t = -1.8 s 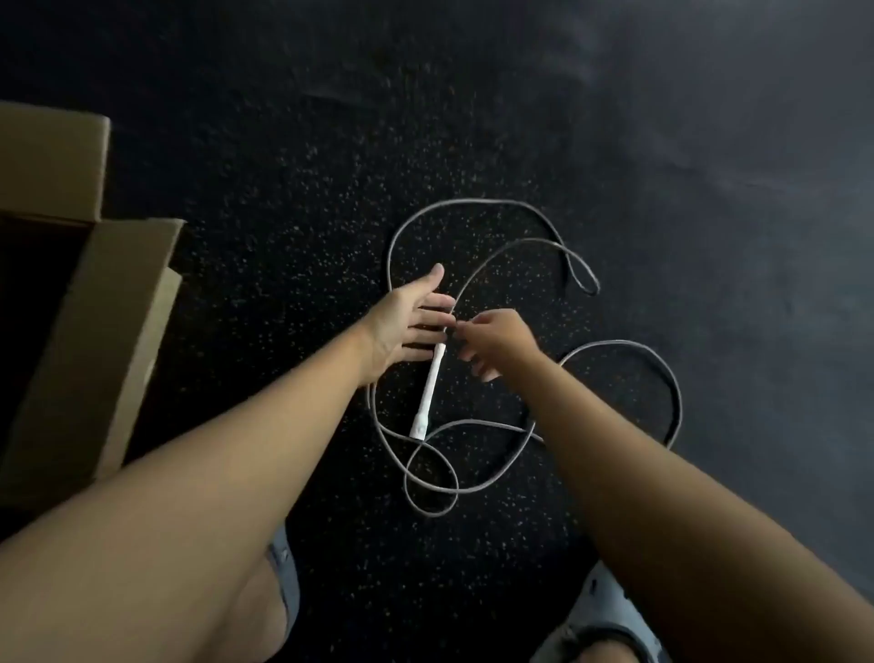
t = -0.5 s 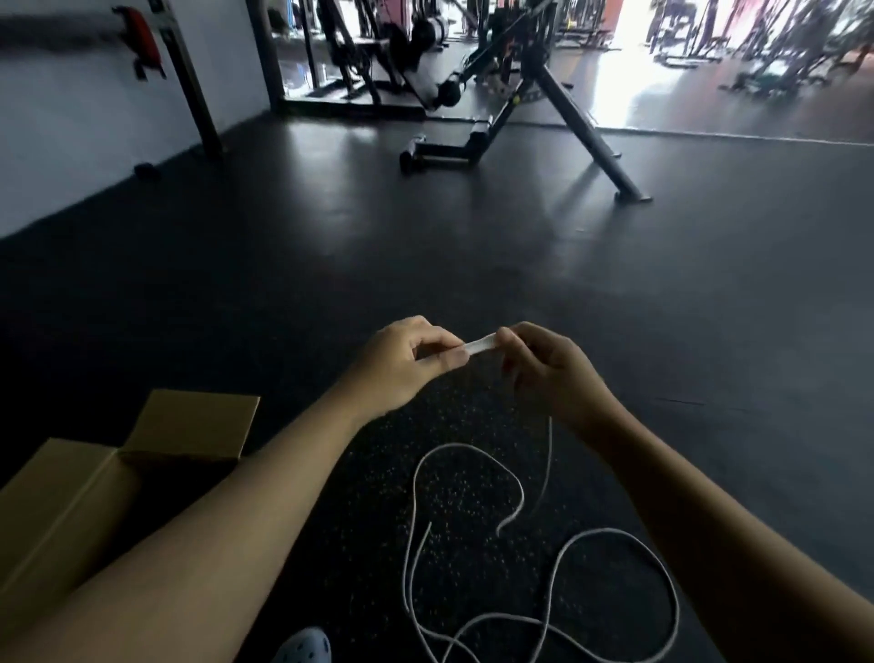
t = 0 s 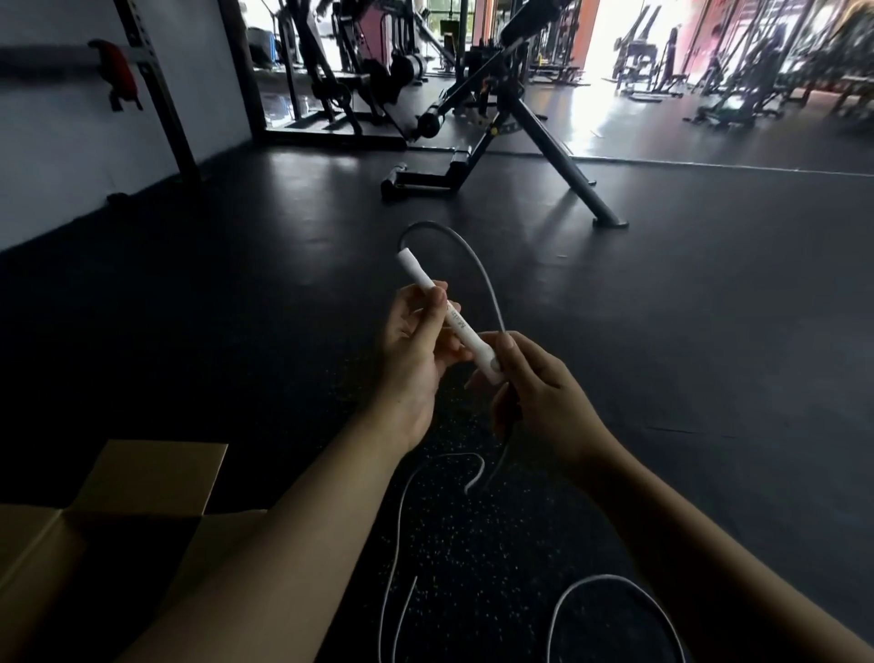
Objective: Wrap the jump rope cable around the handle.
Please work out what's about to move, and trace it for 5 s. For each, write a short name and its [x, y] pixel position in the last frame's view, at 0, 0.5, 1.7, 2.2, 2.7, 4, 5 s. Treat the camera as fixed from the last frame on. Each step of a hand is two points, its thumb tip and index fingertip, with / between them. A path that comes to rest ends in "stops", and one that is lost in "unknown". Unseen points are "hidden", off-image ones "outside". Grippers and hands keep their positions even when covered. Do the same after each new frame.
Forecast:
gray jump rope with white handle: [455, 320] [441, 306] [439, 249] [446, 291] [528, 282] [498, 289] [448, 200]
left hand: [442, 293]/[451, 288] [428, 290]/[420, 289] [370, 191]/[397, 196] [455, 222]/[459, 217] [521, 250]/[517, 305] [564, 328]/[548, 210] [369, 143]/[405, 167]
right hand: [503, 336]/[469, 341] [510, 322]/[476, 319] [497, 279]/[466, 278] [509, 298]/[487, 292] [532, 270]/[530, 258] [513, 278]/[526, 306] [544, 222]/[483, 259]

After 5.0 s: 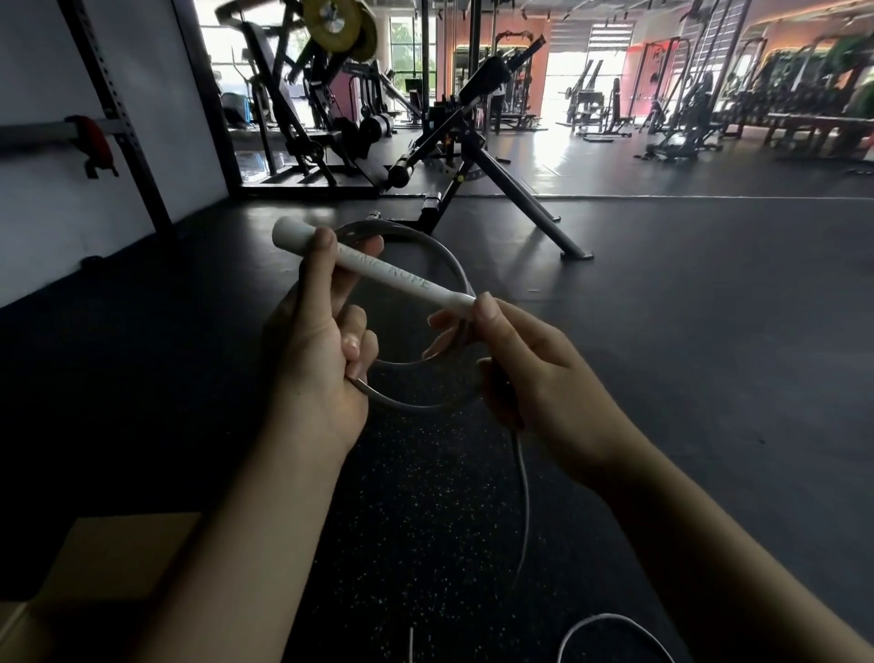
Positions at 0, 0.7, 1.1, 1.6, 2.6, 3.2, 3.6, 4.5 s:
gray jump rope with white handle: [403, 282] [429, 340] [471, 419] [463, 380] [425, 265] [459, 442] [459, 434] [395, 264]
left hand: [329, 237]/[362, 255] [419, 299]/[396, 252] [506, 382]/[465, 399] [443, 282]/[422, 351] [355, 265]/[411, 277] [534, 439]/[522, 323] [510, 400]/[521, 327] [325, 220]/[367, 236]
right hand: [486, 298]/[439, 329] [484, 310]/[493, 341] [478, 340]/[494, 342] [578, 253]/[525, 310] [480, 300]/[465, 321] [494, 390]/[497, 383] [465, 355]/[496, 304] [494, 276]/[440, 302]

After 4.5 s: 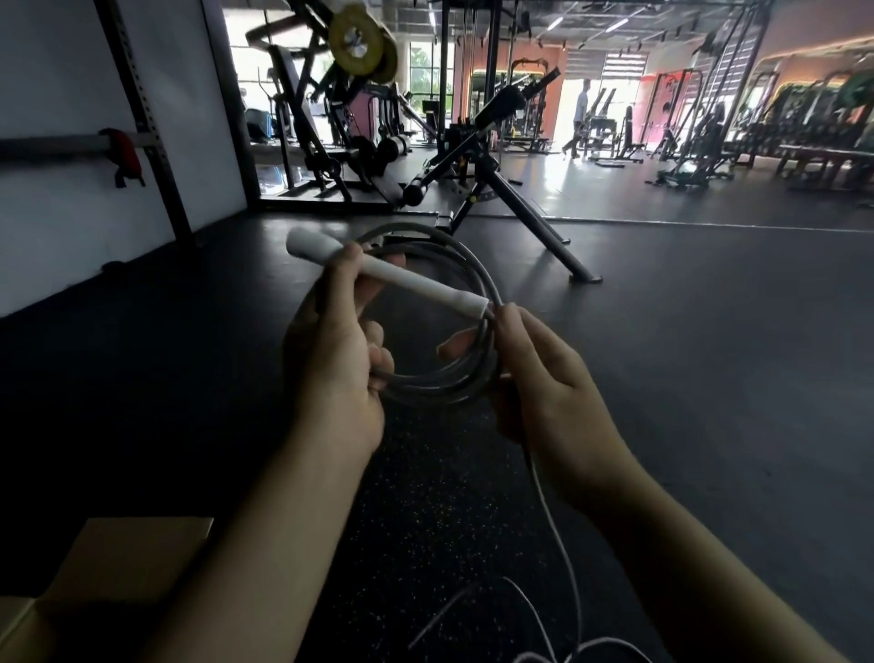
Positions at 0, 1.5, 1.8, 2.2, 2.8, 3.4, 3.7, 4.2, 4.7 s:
gray jump rope with white handle: [417, 294] [459, 343] [418, 316] [430, 318] [469, 385] [468, 435] [431, 308] [459, 317] [490, 453]
left hand: [355, 251]/[391, 266] [430, 259]/[451, 303] [343, 267]/[386, 296] [378, 296]/[405, 314] [490, 380]/[465, 257] [514, 405]/[517, 353] [384, 246]/[393, 269] [411, 268]/[395, 263] [535, 439]/[522, 387]
right hand: [508, 310]/[456, 329] [565, 302]/[539, 339] [514, 341]/[428, 357] [496, 320]/[455, 338] [507, 369]/[525, 393] [504, 324]/[513, 327] [532, 283]/[485, 331] [515, 289]/[532, 336] [471, 388]/[490, 358]

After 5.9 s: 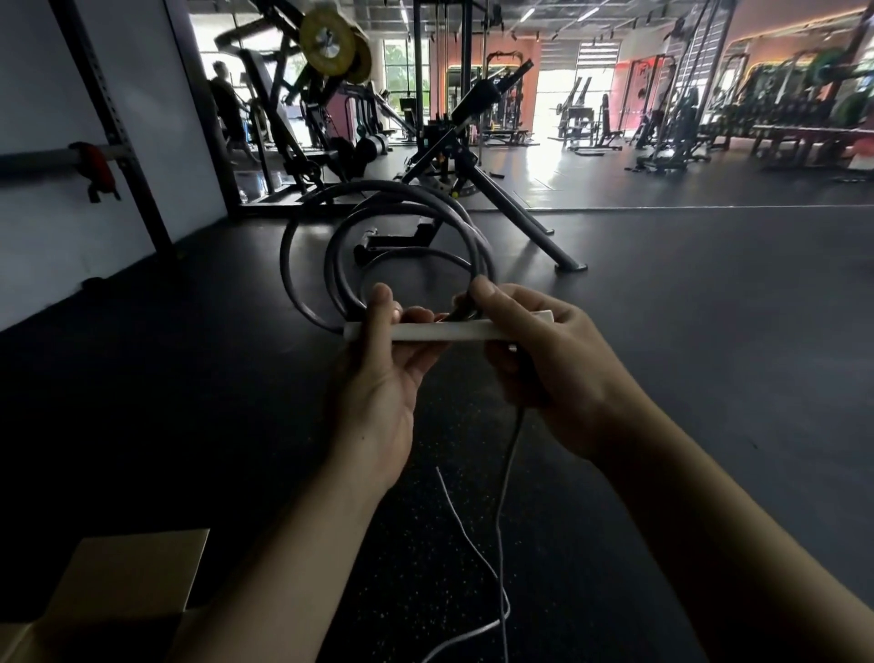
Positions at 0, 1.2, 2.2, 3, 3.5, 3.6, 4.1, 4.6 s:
gray jump rope with white handle: [417, 287] [452, 369] [425, 279] [484, 440] [410, 257] [391, 262] [382, 270] [426, 271]
left hand: [381, 287]/[408, 307] [503, 393]/[496, 352] [353, 220]/[396, 247] [514, 411]/[484, 378] [347, 209]/[361, 261] [325, 221]/[358, 267] [338, 259]/[370, 275] [411, 265]/[414, 271]
right hand: [478, 287]/[455, 318] [507, 288]/[496, 290] [476, 252]/[452, 291] [460, 386]/[510, 400] [587, 235]/[496, 328] [551, 268]/[447, 332] [447, 285]/[435, 332] [483, 297]/[476, 317]

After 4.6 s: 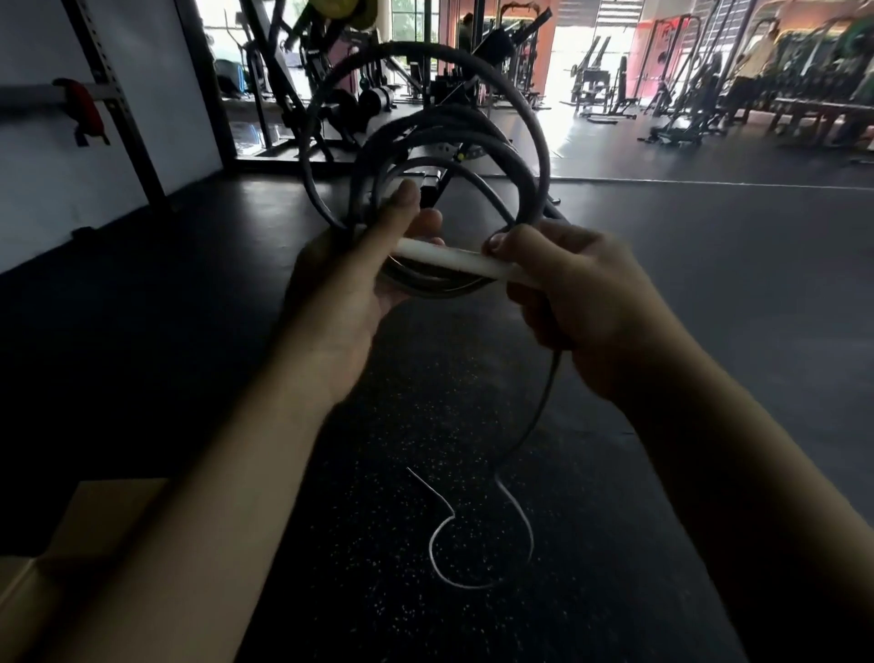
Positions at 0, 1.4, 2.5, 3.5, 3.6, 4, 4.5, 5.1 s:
gray jump rope with white handle: [437, 212] [425, 261] [483, 372] [401, 231] [389, 224] [403, 222] [425, 232] [460, 357]
left hand: [422, 203]/[424, 213] [358, 194]/[398, 230] [515, 368]/[487, 313] [331, 184]/[369, 238] [322, 190]/[365, 244] [332, 195]/[380, 247] [375, 214]/[382, 212] [515, 357]/[495, 251]
right hand: [496, 243]/[487, 264] [486, 223]/[438, 261] [462, 317]/[484, 316] [448, 271]/[409, 306] [430, 272]/[414, 295] [454, 237]/[413, 278] [470, 252]/[475, 291] [481, 351]/[520, 360]

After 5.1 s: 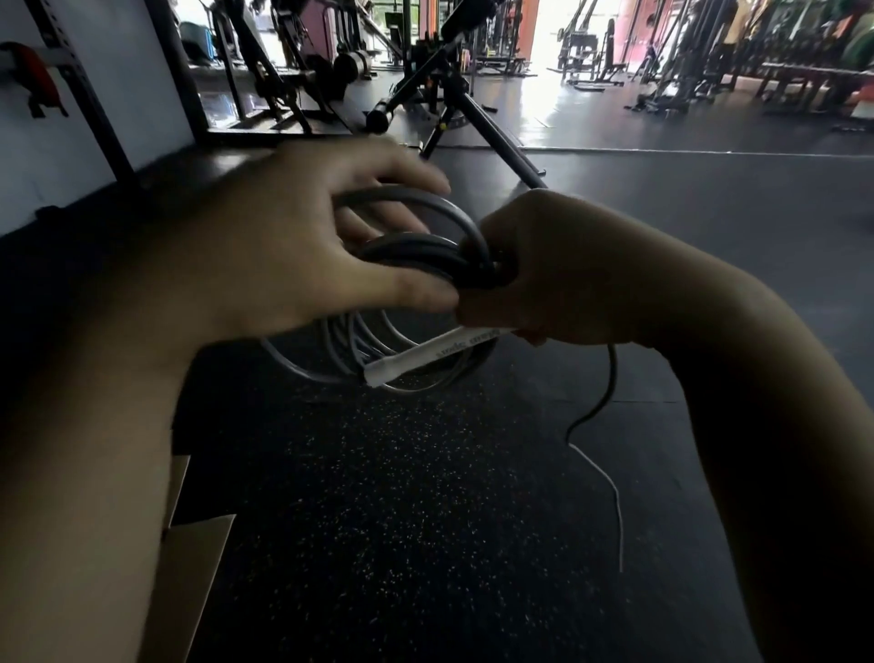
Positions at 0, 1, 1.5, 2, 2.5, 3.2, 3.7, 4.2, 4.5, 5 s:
gray jump rope with white handle: [417, 314] [425, 308] [393, 240] [405, 229] [434, 214] [453, 335] [372, 190] [365, 235] [377, 241] [426, 250]
left hand: [468, 310]/[453, 205] [473, 353]/[457, 321] [393, 176]/[387, 205] [344, 162]/[389, 186] [380, 179]/[405, 187] [469, 330]/[470, 260] [322, 135]/[336, 162] [308, 217]/[326, 242] [328, 235]/[367, 260] [397, 243]/[400, 240]
right hand: [437, 307]/[478, 316] [428, 313]/[451, 247] [531, 105]/[478, 225] [486, 191]/[450, 232] [480, 180]/[476, 195] [435, 275]/[446, 257] [513, 158]/[441, 221] [391, 258]/[390, 279] [411, 268]/[410, 303] [461, 273]/[471, 304]

